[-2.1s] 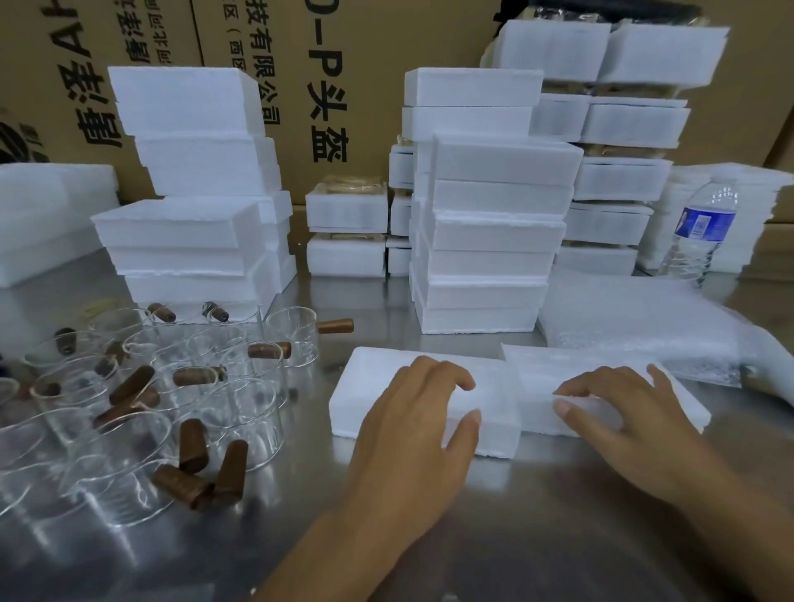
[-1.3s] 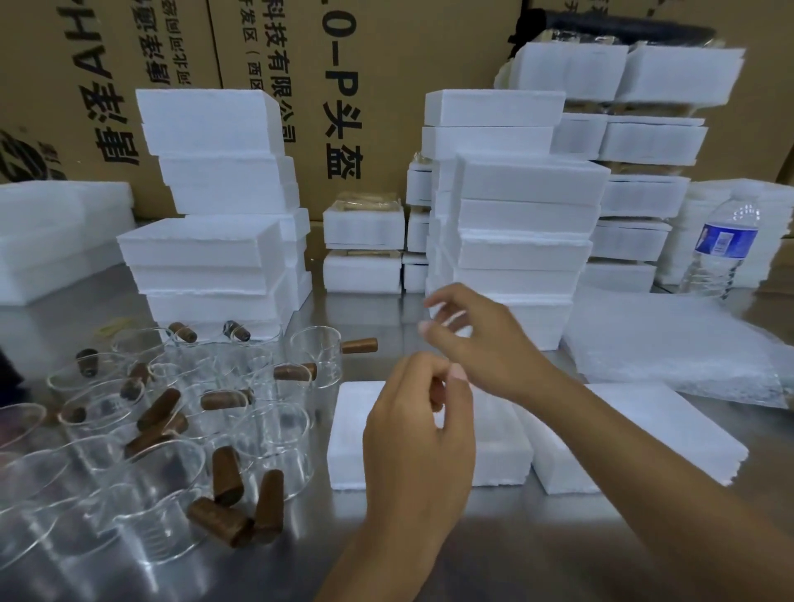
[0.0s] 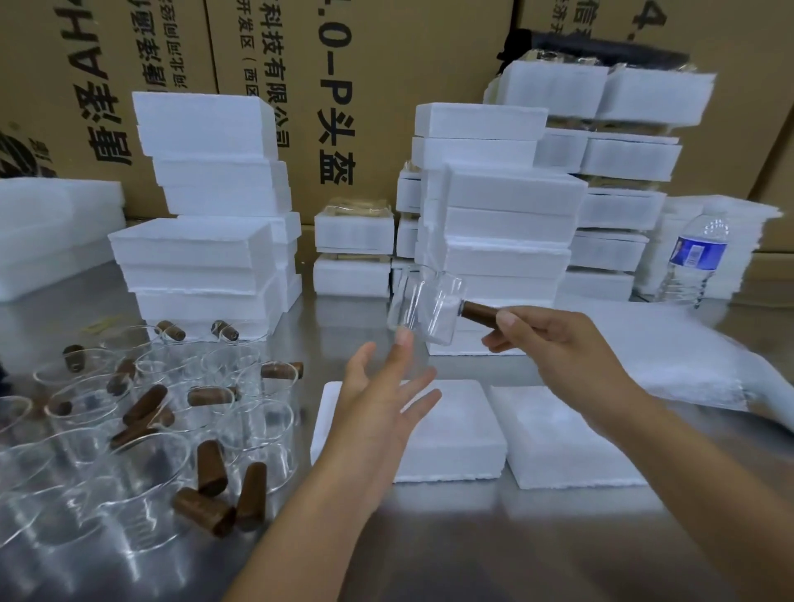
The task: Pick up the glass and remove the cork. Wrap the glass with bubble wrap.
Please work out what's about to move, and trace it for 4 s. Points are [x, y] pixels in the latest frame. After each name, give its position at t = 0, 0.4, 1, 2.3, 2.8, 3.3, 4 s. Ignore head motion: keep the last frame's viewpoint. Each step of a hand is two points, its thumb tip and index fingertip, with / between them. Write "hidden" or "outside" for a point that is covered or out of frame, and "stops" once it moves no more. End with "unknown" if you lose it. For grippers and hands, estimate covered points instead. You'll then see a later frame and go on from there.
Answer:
glass cup with wooden handle: [428, 305] [411, 339] [418, 338] [388, 315] [457, 355] [588, 280] [583, 285]
bubble wrap sheet: [651, 345] [651, 345] [638, 339] [468, 415] [528, 419] [528, 419] [535, 409]
left hand: [407, 332]/[390, 331] [405, 333]/[416, 326] [403, 335]/[434, 332] [382, 313]/[393, 291] [476, 362]/[461, 317] [522, 387]/[515, 363] [508, 373]/[507, 383]
right hand: [496, 308]/[476, 314] [498, 337]/[481, 345] [603, 354]/[613, 350] [438, 387]/[438, 390] [492, 376]/[478, 370] [603, 310]/[589, 311] [590, 320]/[567, 320]

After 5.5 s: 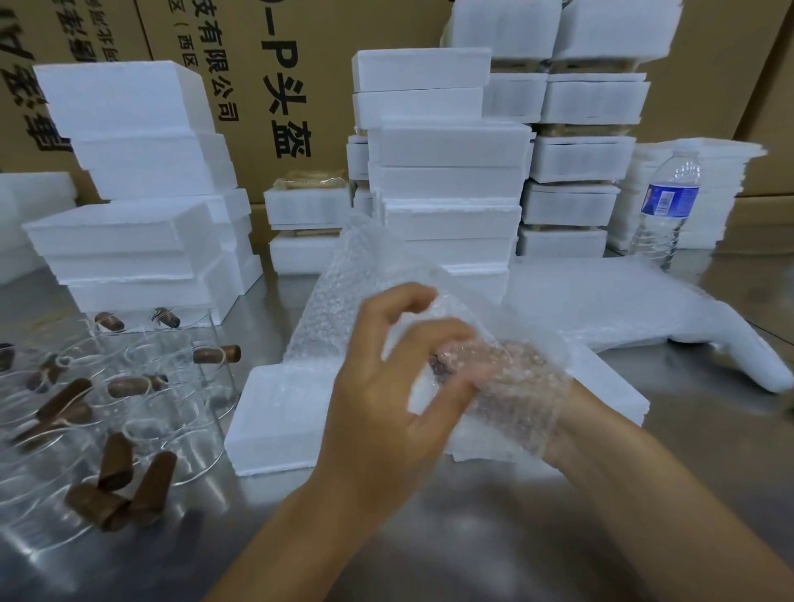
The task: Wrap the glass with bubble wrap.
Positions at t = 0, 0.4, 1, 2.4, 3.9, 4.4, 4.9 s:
glass cup with wooden handle: hidden hidden [377, 336] [375, 330] [429, 364] [404, 357] [408, 361]
bubble wrap sheet: hidden [446, 350] [456, 357] [429, 297] [430, 341] [404, 339] [403, 356]

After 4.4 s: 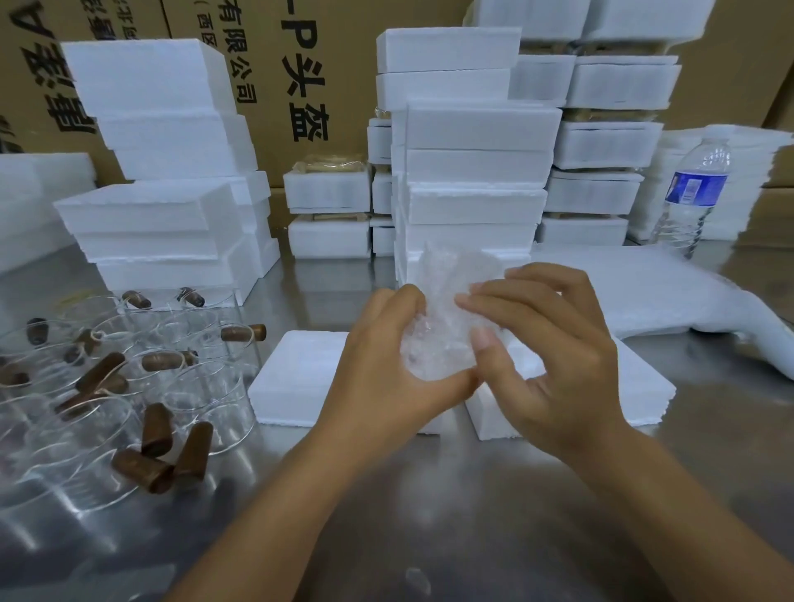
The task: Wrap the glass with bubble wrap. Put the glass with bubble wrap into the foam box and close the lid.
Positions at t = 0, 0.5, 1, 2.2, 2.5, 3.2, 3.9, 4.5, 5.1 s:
white foam box lid: [337, 379] [337, 379] [337, 379] [337, 379] [337, 379] [337, 379] [343, 378] [381, 262] [413, 253]
white foam box base: [571, 387] [571, 387] [571, 387] [571, 387] [557, 394] [545, 404] [546, 402] [539, 401] [477, 414]
glass cup with wooden handle: [444, 333] [446, 336] [458, 349] [498, 325] [548, 333] [501, 363] stops
bubble wrap sheet: [449, 313] [449, 330] [460, 343] [501, 325] [548, 333] [504, 360] stops
left hand: [506, 368]/[458, 310] [493, 376]/[467, 274] [493, 394]/[476, 306] [525, 395]/[449, 270] [515, 419]/[526, 368] [492, 401]/[478, 390] [435, 411]/[442, 360] [384, 265]/[395, 214] [300, 221]/[297, 189]
right hand: [479, 311]/[464, 292] [474, 316]/[441, 366] [502, 298]/[462, 283] [553, 268]/[539, 280] [594, 279]/[579, 288] [532, 338]/[539, 353] [610, 334]/[615, 340] [598, 345]/[614, 368] [565, 253]/[520, 278]

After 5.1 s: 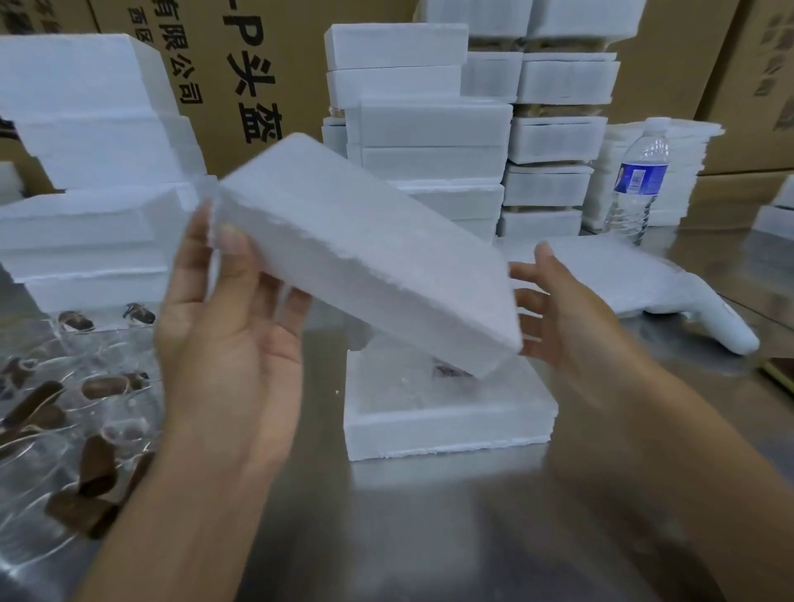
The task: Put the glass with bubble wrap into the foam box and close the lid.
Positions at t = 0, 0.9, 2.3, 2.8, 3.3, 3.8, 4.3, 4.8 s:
white foam box lid: [370, 254] [445, 331] [455, 357] [448, 359] [445, 352] [436, 341] [420, 321] [444, 154]
white foam box base: [447, 407] [447, 407] [450, 428] [445, 431] [439, 425] [433, 416] [427, 387] [448, 242]
left hand: [243, 226]/[238, 192] [335, 298]/[346, 331] [357, 338]/[372, 361] [355, 325]/[373, 353] [346, 315]/[360, 330] [361, 330]/[380, 332] [351, 313]/[347, 317] [282, 291]/[339, 286]
right hand: [524, 246]/[483, 273] [501, 285]/[487, 308] [505, 313]/[489, 319] [498, 330]/[484, 335] [500, 318]/[486, 323] [506, 281]/[463, 283] [484, 314]/[458, 316] [530, 132]/[503, 142]

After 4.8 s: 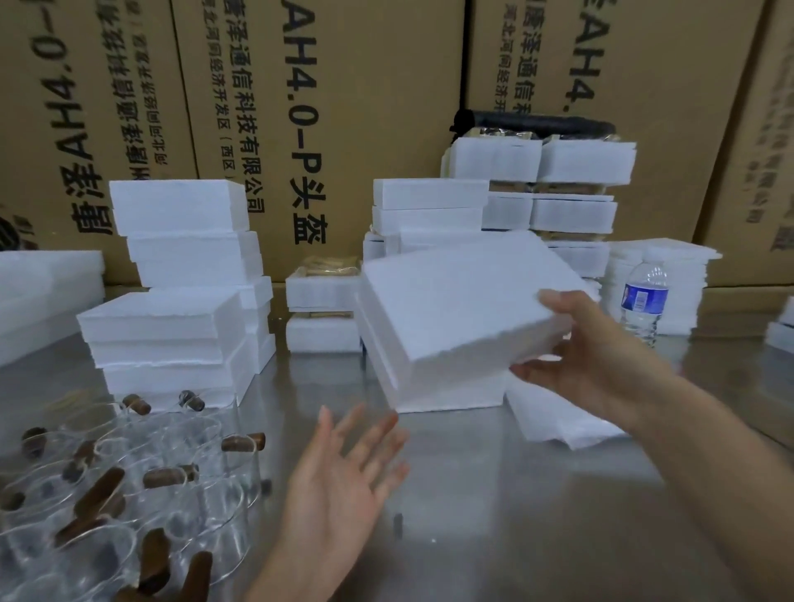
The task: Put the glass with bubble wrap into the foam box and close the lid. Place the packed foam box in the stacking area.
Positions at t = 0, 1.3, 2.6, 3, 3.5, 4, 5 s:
white foam box lid: [469, 298] [466, 189] [473, 185] stops
white foam box base: [471, 366] [464, 223] stops
left hand: [332, 408]/[375, 399] [416, 451]/[427, 442] unknown
right hand: [538, 306]/[517, 298] [489, 166]/[499, 195] unknown

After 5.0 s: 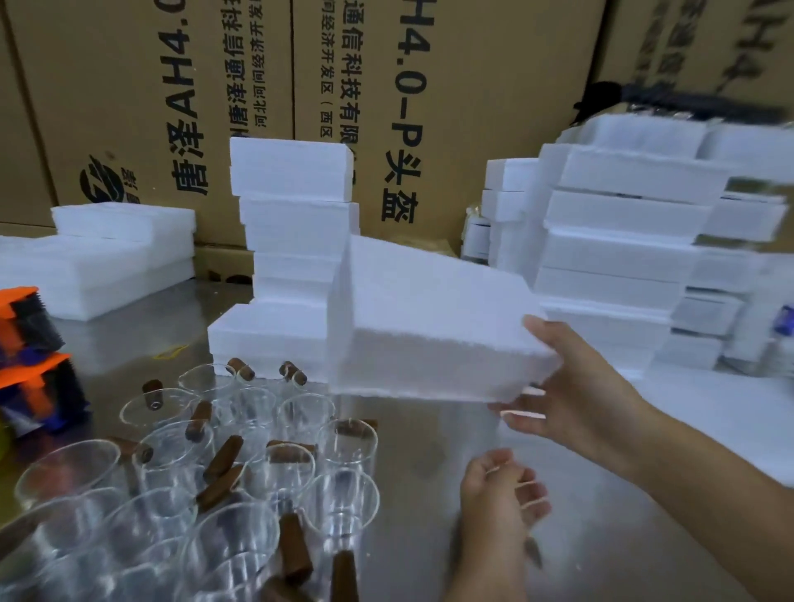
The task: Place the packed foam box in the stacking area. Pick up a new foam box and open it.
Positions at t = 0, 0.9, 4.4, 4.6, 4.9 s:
white foam box lid: hidden [660, 459] outside stops
white foam box base: hidden [662, 530] [546, 524] stops
glass cup with wooden handle: [340, 509] [340, 509] hidden [488, 356] [515, 377]

